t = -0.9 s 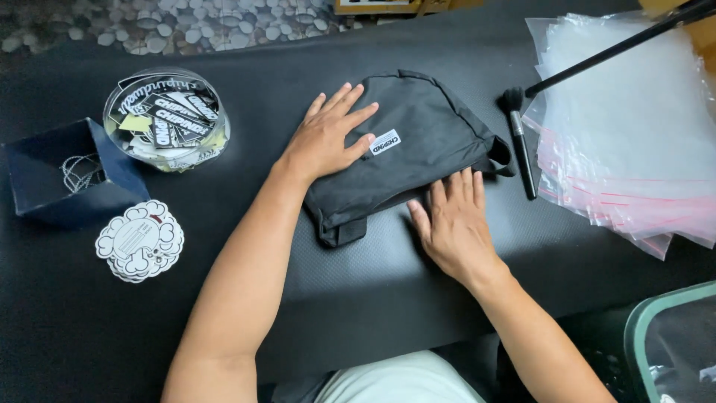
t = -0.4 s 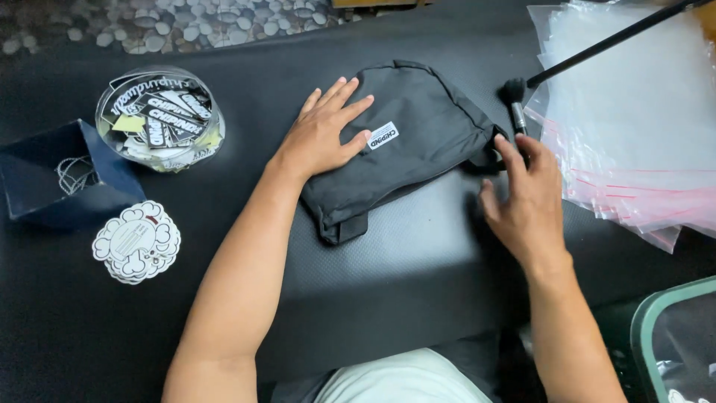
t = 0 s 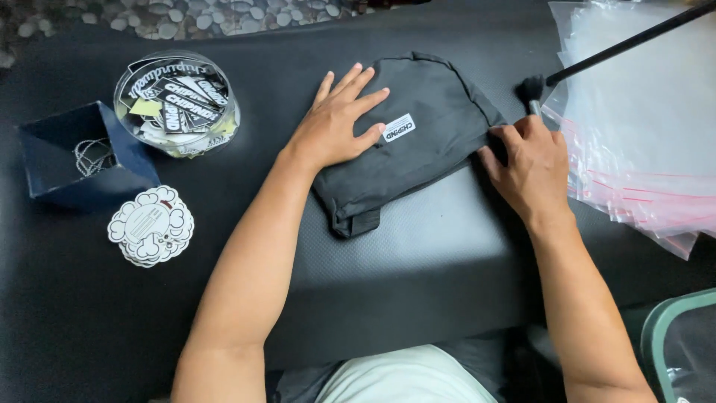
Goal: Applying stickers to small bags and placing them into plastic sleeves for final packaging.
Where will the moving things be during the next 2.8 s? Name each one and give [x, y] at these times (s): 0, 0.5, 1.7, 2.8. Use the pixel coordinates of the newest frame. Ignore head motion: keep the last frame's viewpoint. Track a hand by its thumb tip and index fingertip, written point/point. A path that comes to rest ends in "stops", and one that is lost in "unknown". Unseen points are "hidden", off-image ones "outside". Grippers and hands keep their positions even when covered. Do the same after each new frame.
small black fabric bag with white label: [408, 134] [405, 128] [388, 124] [396, 125]
left hand: [382, 128]/[388, 93] [392, 232]/[373, 170] [317, 200]/[297, 168] [390, 109]/[374, 71]
right hand: [482, 147]/[496, 130] [488, 148]/[501, 143] [463, 160]/[466, 123] [399, 117]/[409, 82]

